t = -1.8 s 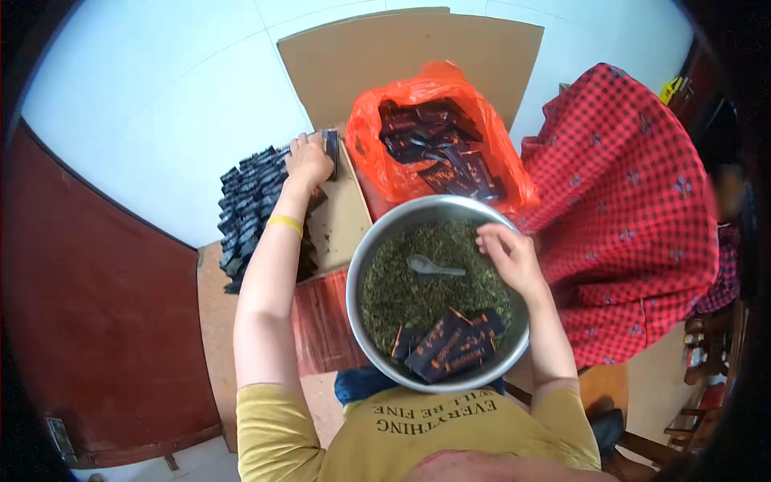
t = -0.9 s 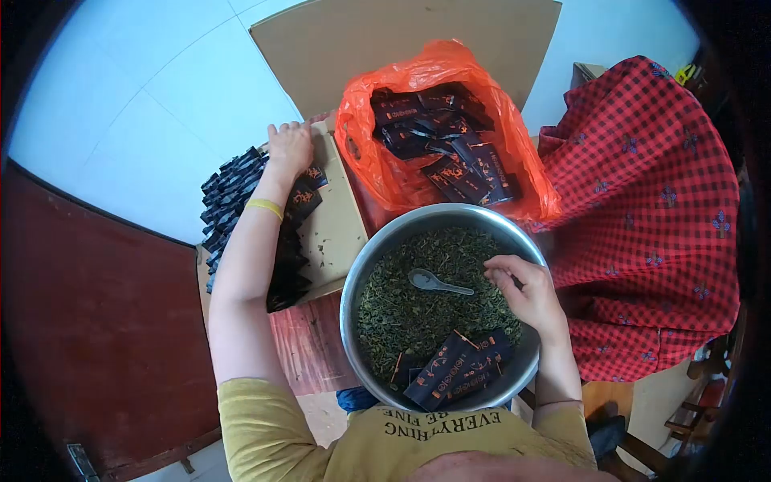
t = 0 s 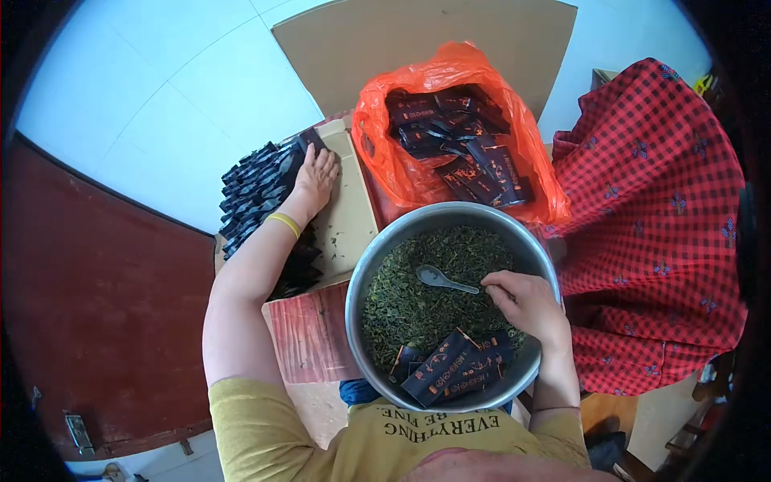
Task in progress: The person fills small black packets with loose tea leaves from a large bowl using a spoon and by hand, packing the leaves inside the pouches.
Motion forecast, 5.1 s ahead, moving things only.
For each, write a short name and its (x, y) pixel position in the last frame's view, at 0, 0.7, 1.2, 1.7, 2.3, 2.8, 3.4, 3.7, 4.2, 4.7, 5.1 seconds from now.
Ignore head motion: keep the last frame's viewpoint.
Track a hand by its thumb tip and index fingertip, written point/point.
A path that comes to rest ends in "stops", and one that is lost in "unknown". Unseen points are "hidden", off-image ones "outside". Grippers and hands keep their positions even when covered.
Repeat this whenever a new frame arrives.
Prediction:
black tea packet: (310, 141) (321, 154) stops
black tea packet: (438, 365) (438, 365) (438, 365) (438, 365) (438, 365) (438, 365) (438, 365) (428, 376) (434, 380) (417, 270) (400, 274)
left hand: (327, 182)/(334, 162) (477, 305)/(493, 243) outside unknown

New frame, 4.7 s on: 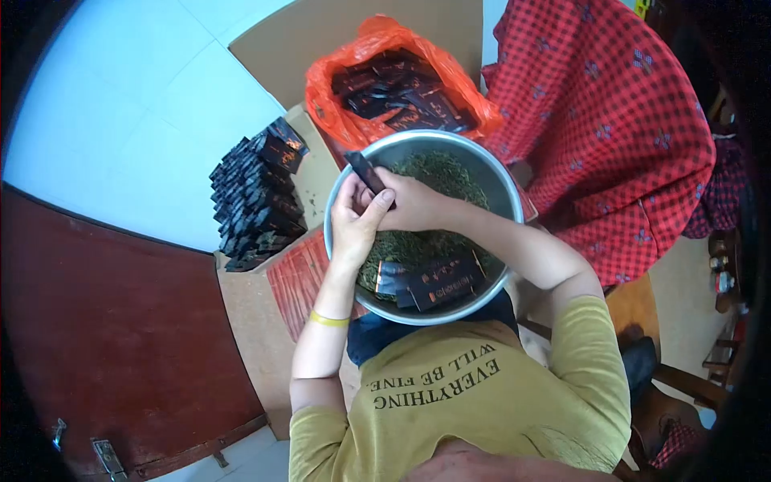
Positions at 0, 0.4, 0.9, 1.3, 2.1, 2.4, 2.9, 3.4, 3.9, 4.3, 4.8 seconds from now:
clear plastic spoon: (407, 202) (407, 202) (407, 202) (407, 202) (407, 202) (407, 202) (407, 202) (407, 202) (407, 202) (407, 202) (392, 208)
black tea packet: (367, 176) (359, 183) (376, 189) (375, 193) (371, 195) (373, 198) (372, 201) (373, 199) (386, 208) (367, 198) (361, 200)
left hand: (388, 195)/(371, 170) (376, 200)/(353, 177) (395, 218)/(371, 172) (395, 218)/(372, 175) (382, 207)/(370, 182) (385, 209)/(373, 182) (392, 214)/(368, 175) (394, 219)/(371, 177) (403, 224)/(387, 186) (389, 208)/(369, 184) (381, 207)/(367, 186)
right hand: (370, 225)/(362, 181) (388, 228)/(386, 212) (387, 183)/(385, 182) (385, 183)/(379, 191) (389, 191)/(377, 193) (393, 203)/(373, 192) (391, 200)/(374, 195) (395, 195)/(380, 195) (392, 206)/(392, 209) (400, 190)/(402, 187) (413, 215)/(405, 207)

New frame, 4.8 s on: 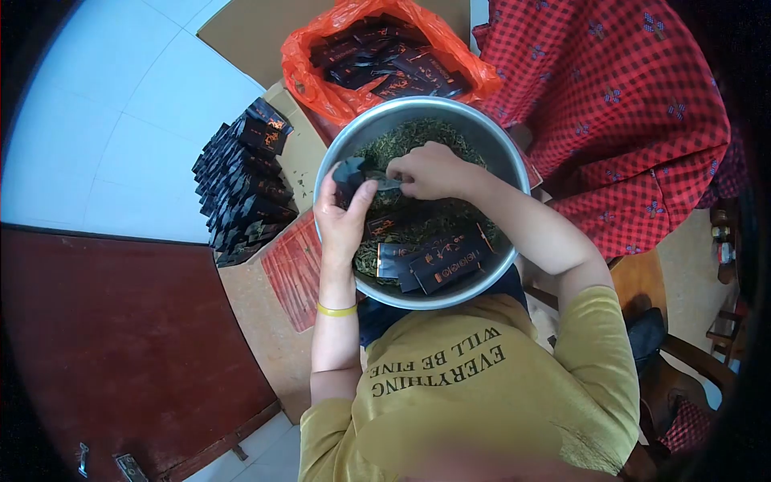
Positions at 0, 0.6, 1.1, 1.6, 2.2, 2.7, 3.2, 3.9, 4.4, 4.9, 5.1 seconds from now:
clear plastic spoon: (385, 183) (409, 186) (386, 180) (389, 160) (362, 154) (375, 140) (386, 128) (392, 185) (388, 140) (365, 147) (370, 140)
black tea packet: (449, 258) (469, 242) stops
left hand: (374, 184)/(356, 163) (358, 171)/(343, 160) (370, 177)/(344, 159) (375, 178)/(349, 159) (381, 183)/(350, 163) stops
right hand: (409, 189)/(400, 181) (428, 180)/(421, 179) (375, 167)/(384, 177) (382, 128)/(392, 149) (381, 145)/(384, 145) (384, 163)/(397, 170) (400, 95)/(400, 115) (379, 158)/(394, 163) (394, 110)/(400, 129) (387, 138)/(387, 138) (391, 129)/(391, 131)

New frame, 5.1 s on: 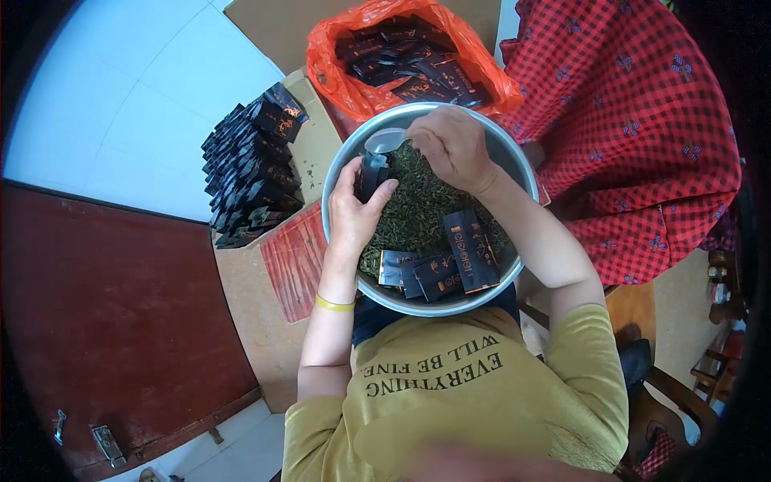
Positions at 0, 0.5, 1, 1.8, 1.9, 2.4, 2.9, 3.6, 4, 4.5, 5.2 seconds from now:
black tea packet: (373, 175) (366, 175) (371, 176) (361, 175) (358, 176) (356, 175) (399, 148) (394, 178) (386, 188) (388, 198) (385, 201)
left hand: (393, 184)/(363, 161) (387, 182)/(357, 161) (392, 183)/(361, 160) (387, 180)/(354, 157) (384, 178)/(349, 157) (382, 176)/(349, 160) (386, 178)/(358, 150) (388, 185)/(380, 166) (377, 181)/(372, 178) (386, 183)/(383, 189) (384, 186)/(381, 198)
right hand: (414, 132)/(413, 135) (390, 174)/(397, 175) (424, 106)/(419, 120) (421, 115)/(419, 120) (419, 114)/(419, 119) (385, 197)/(377, 163) (397, 161)/(395, 135) (410, 192)/(401, 175) (396, 179)/(392, 164) (378, 168)/(390, 169) (369, 170)/(387, 177)

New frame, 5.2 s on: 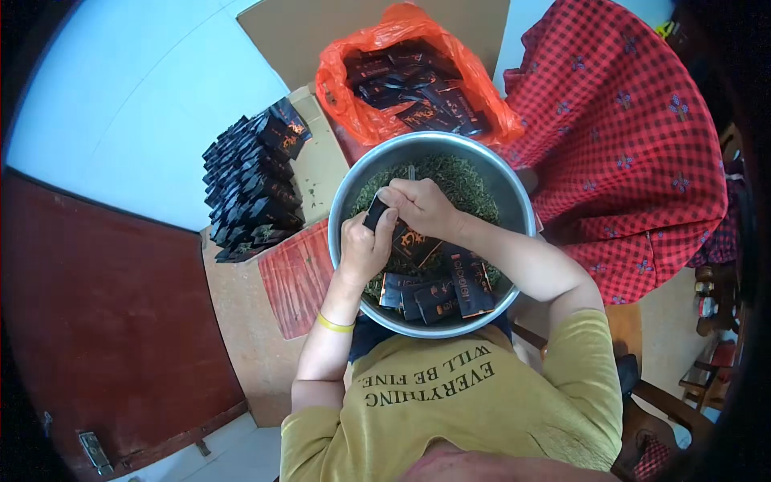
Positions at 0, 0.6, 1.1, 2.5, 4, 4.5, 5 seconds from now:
black tea packet: (393, 227) (389, 219) (392, 210) (284, 119) (301, 119) stops
black tea packet: hidden hidden hidden (426, 268) (395, 163) (369, 169) (362, 169)
left hand: (393, 212)/(389, 223) (378, 202)/(381, 205) (393, 205)/(388, 196) (335, 132)/(333, 127) (404, 166)/(406, 154) (355, 152)/(381, 144) (332, 147)/(372, 147)
right hand: (380, 196)/(395, 203) (385, 201)/(398, 206) (389, 191)/(401, 195) (404, 256)/(401, 242) (412, 134)/(407, 122) (408, 163)/(397, 120) (396, 195)/(383, 172)

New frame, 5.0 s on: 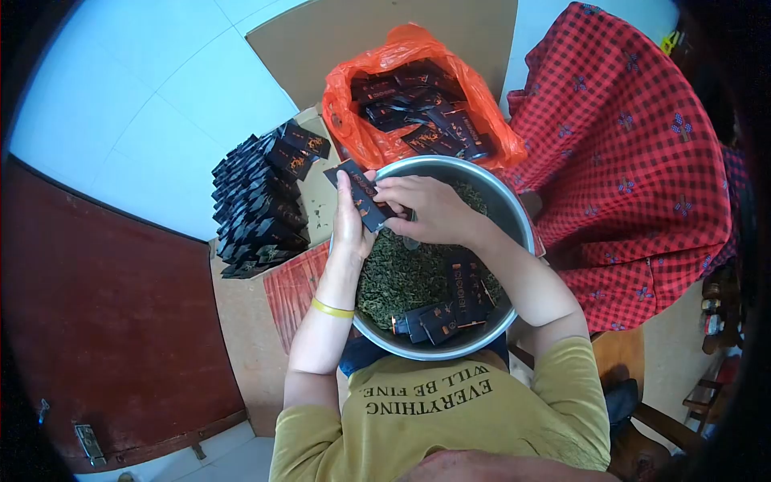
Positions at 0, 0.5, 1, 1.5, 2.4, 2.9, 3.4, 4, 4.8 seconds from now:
clear plastic spoon: (411, 242) (411, 242) (411, 242) (423, 240) (436, 182) hidden hidden (444, 183) (424, 177)
black tea packet: (363, 195) (389, 176) (402, 189) (394, 188) (388, 187) (400, 197) (393, 190) stops
left hand: (334, 173)/(374, 172) (401, 197)/(348, 154) (406, 211)/(388, 170) (401, 204)/(381, 169) (399, 205)/(374, 173) (406, 215)/(386, 178) stops
right hand: (394, 222)/(382, 199) (421, 174)/(422, 177) (412, 164)/(419, 184) (409, 213)/(418, 209) (438, 142)/(442, 153) (421, 161)/(425, 162) (421, 175)/(427, 176) (449, 140)/(445, 150) (430, 163)/(432, 162)

